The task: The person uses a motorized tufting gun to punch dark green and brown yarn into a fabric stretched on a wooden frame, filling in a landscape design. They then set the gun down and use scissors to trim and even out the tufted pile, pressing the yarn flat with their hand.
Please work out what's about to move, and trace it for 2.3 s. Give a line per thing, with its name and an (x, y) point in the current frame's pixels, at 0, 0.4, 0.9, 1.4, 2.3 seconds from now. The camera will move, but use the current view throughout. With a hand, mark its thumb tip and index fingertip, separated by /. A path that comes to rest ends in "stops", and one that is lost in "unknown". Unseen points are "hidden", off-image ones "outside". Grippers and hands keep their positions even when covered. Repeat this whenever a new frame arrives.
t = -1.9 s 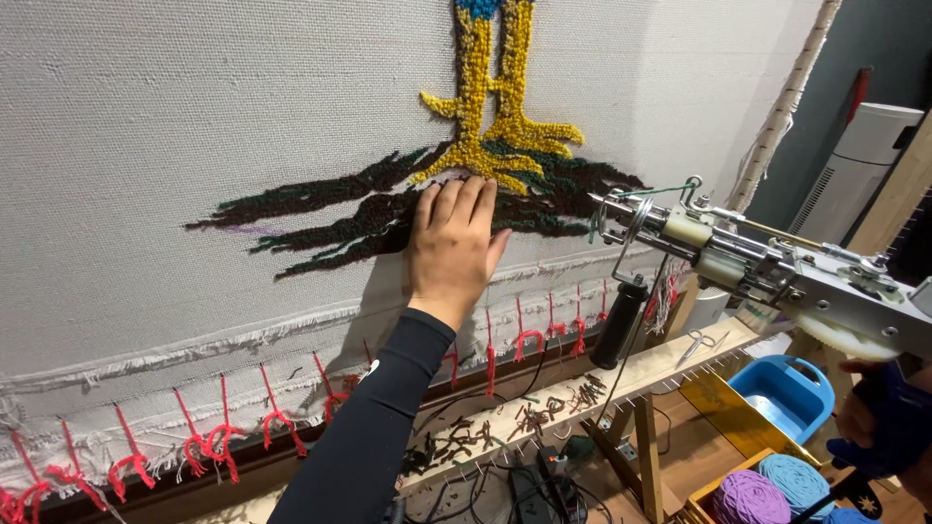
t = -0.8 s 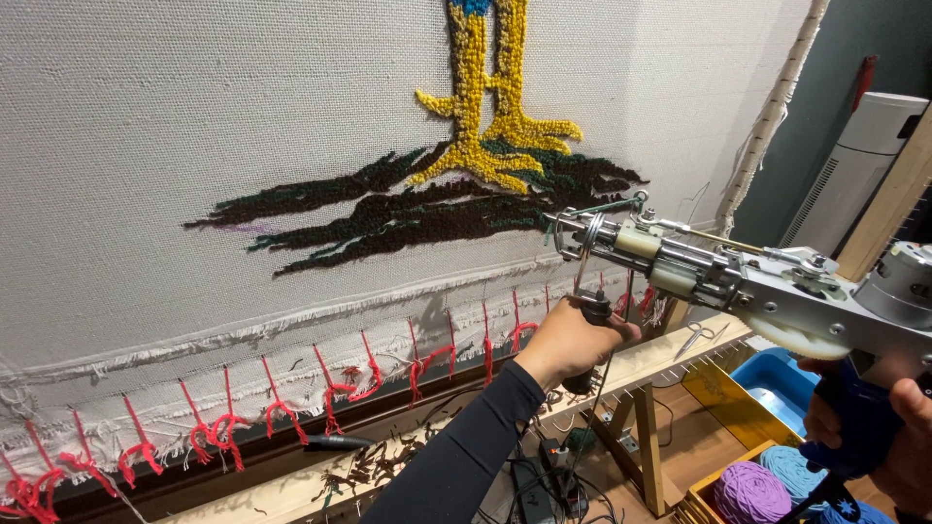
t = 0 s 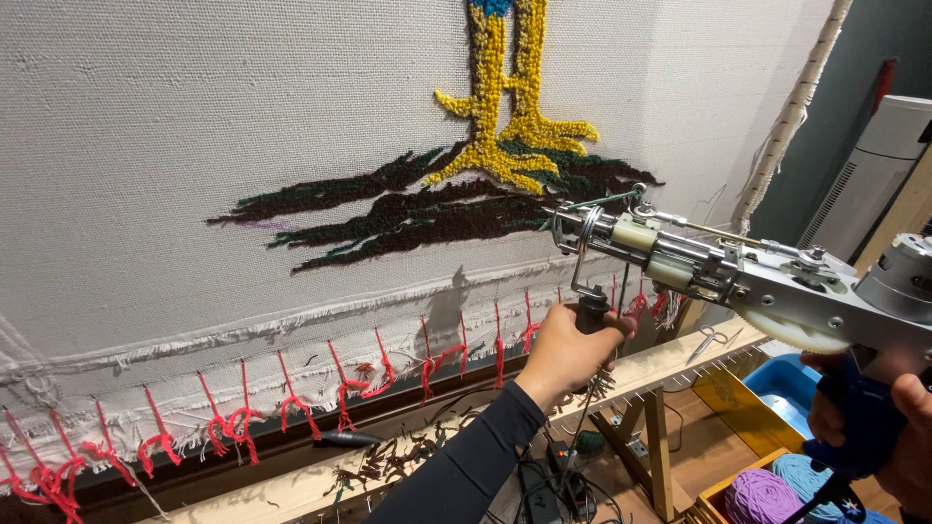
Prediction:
motorized tufting gun: (757, 288) (737, 279) (721, 271) (720, 267) (683, 268)
left hand: (622, 329)/(626, 329) (602, 326)/(610, 327) (598, 320)/(606, 326) (602, 314)/(605, 321) (553, 289)/(544, 315)
right hand: (895, 370)/(809, 363) (867, 355)/(792, 354) (853, 338)/(791, 350) (848, 338)/(792, 344) (801, 315)/(775, 274)

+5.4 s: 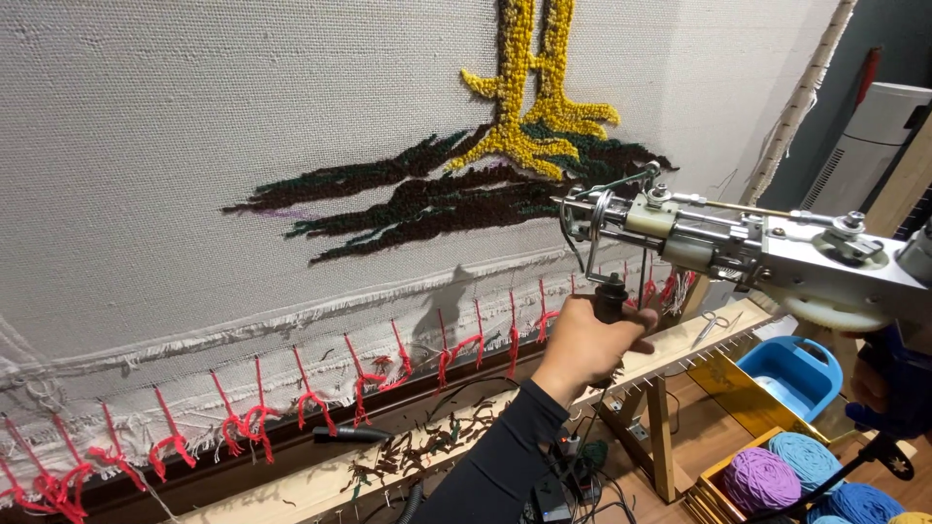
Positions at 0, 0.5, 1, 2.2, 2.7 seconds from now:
motorized tufting gun: (779, 259) (759, 260) (724, 252) (695, 243) (693, 244)
left hand: (646, 318)/(644, 316) (623, 323)/(630, 321) (588, 317)/(597, 313) (564, 296)/(572, 306) (564, 295)/(575, 305)

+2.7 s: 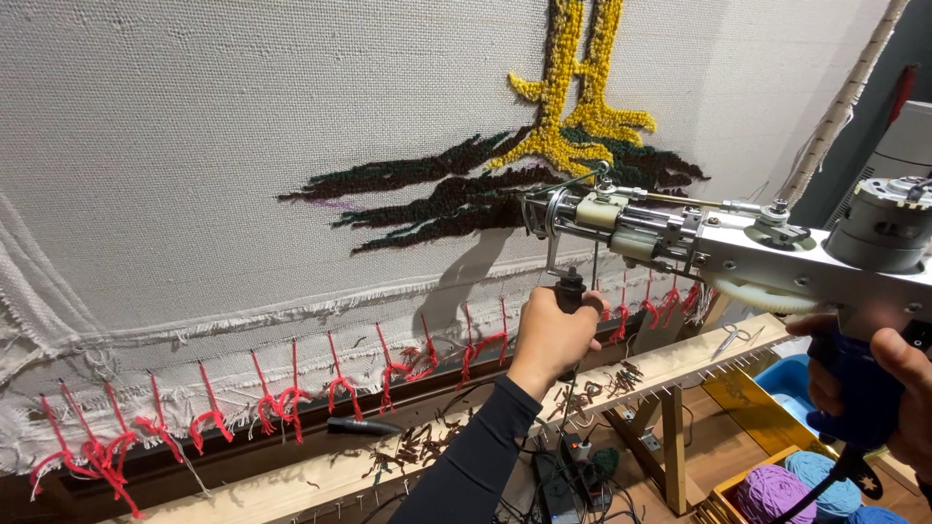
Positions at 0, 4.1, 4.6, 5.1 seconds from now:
motorized tufting gun: (728, 255) (739, 224) (728, 235) (751, 235)
left hand: (593, 299)/(603, 310) (614, 275)/(607, 304) (592, 288)/(598, 302) (605, 283)/(598, 301)

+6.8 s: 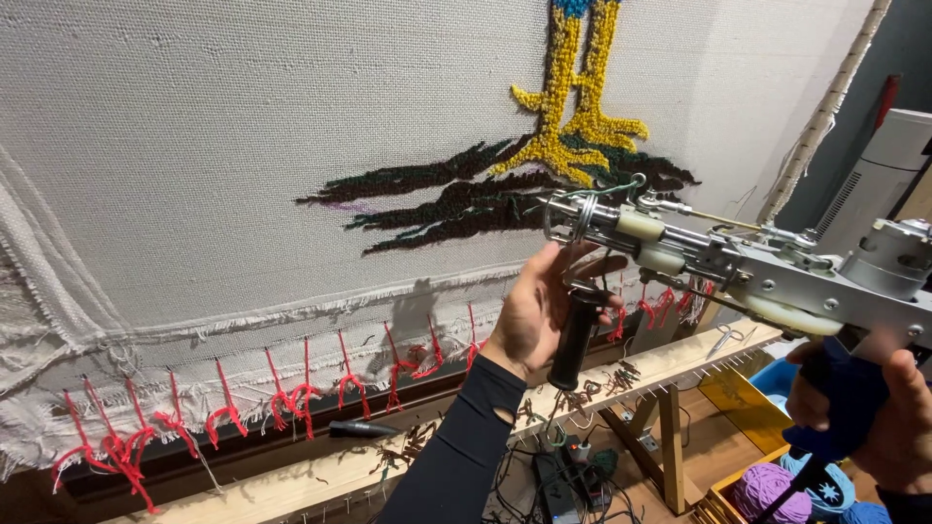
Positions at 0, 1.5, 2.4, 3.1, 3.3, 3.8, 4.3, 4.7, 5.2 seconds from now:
motorized tufting gun: (760, 279) (739, 322) (720, 351) (711, 356) (712, 353) (764, 316) (757, 307) (738, 297) (712, 271)
left hand: (544, 248)/(607, 251) (537, 246)/(536, 220) (536, 273)/(536, 268) (533, 271)/(531, 264) (534, 263)/(526, 252) (523, 214)/(501, 214) (581, 302)/(573, 283) (610, 314)/(600, 320) (592, 290)/(590, 308)
right hand: (897, 352)/(792, 360) (867, 402)/(782, 395) (832, 422)/(784, 410) (827, 426)/(779, 411) (831, 425)/(778, 414) (887, 404)/(792, 395) (886, 392)/(786, 387) (871, 385)/(775, 380) (848, 362)/(783, 352)

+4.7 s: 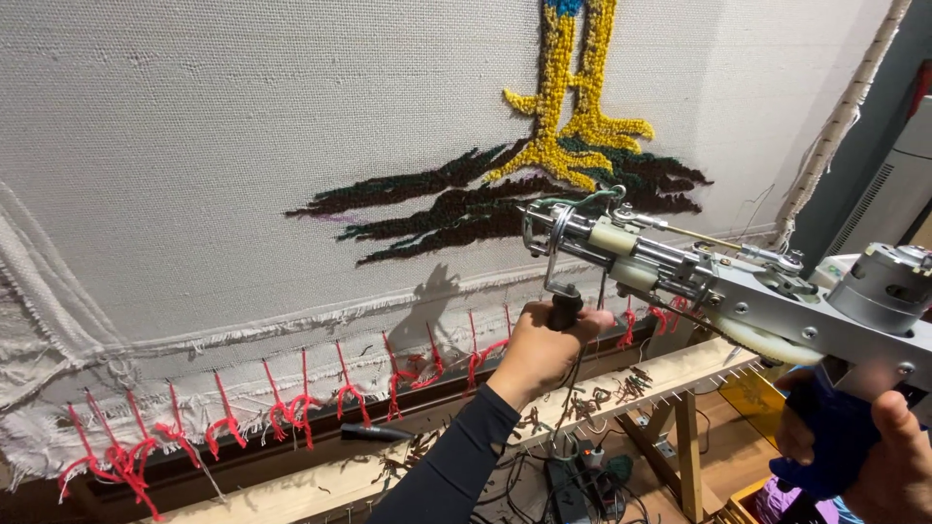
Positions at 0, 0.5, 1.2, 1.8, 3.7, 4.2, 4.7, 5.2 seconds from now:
motorized tufting gun: (743, 298) (714, 272) (692, 257) (661, 283) (772, 304) (666, 352) (658, 361) (649, 358)
left hand: (607, 317)/(598, 323) (588, 292)/(588, 310) (571, 284)/(574, 288) (542, 257)/(538, 281) (665, 356)/(651, 384) (631, 407)/(626, 430) (644, 417)/(638, 436) (634, 424)/(630, 432)
right hand: (886, 391)/(784, 383) (862, 366)/(793, 354) (832, 344)/(783, 346) (705, 385)/(717, 320) unknown

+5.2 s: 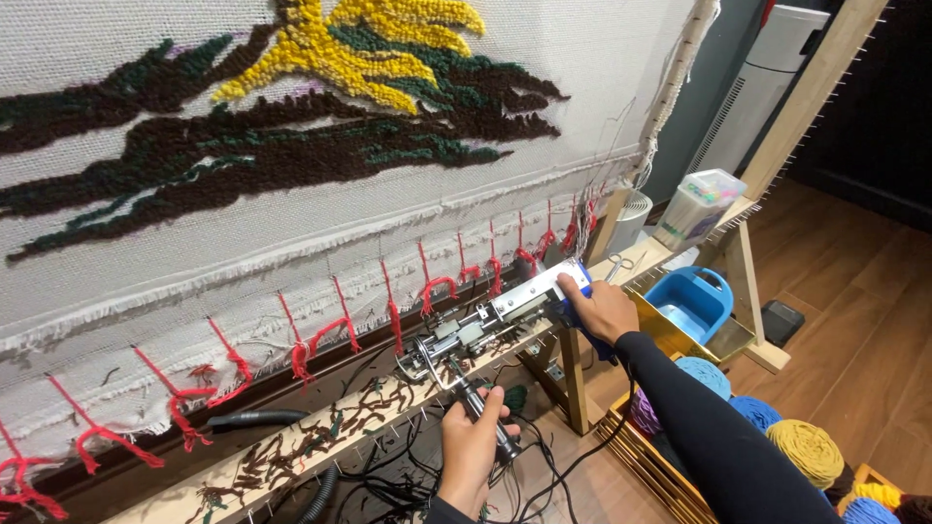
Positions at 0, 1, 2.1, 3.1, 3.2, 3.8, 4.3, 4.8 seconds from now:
metal scissors: (616, 268) (616, 268) (661, 157) (409, 148) (403, 145) (385, 140) (376, 151) (374, 149)
left hand: (496, 390)/(496, 396) (481, 328)/(465, 347) (378, 184)/(319, 120) (386, 183)/(331, 108) (385, 184)/(330, 107) (377, 190)/(333, 107) (375, 201)/(335, 109) (377, 190)/(333, 106)
right hand: (563, 279)/(588, 314) (614, 262)/(626, 278) (635, 159)/(622, 167) (406, 162)/(406, 142) (402, 158)/(403, 139) (390, 144)/(383, 130) (382, 143)/(372, 132) (381, 146)/(375, 137)

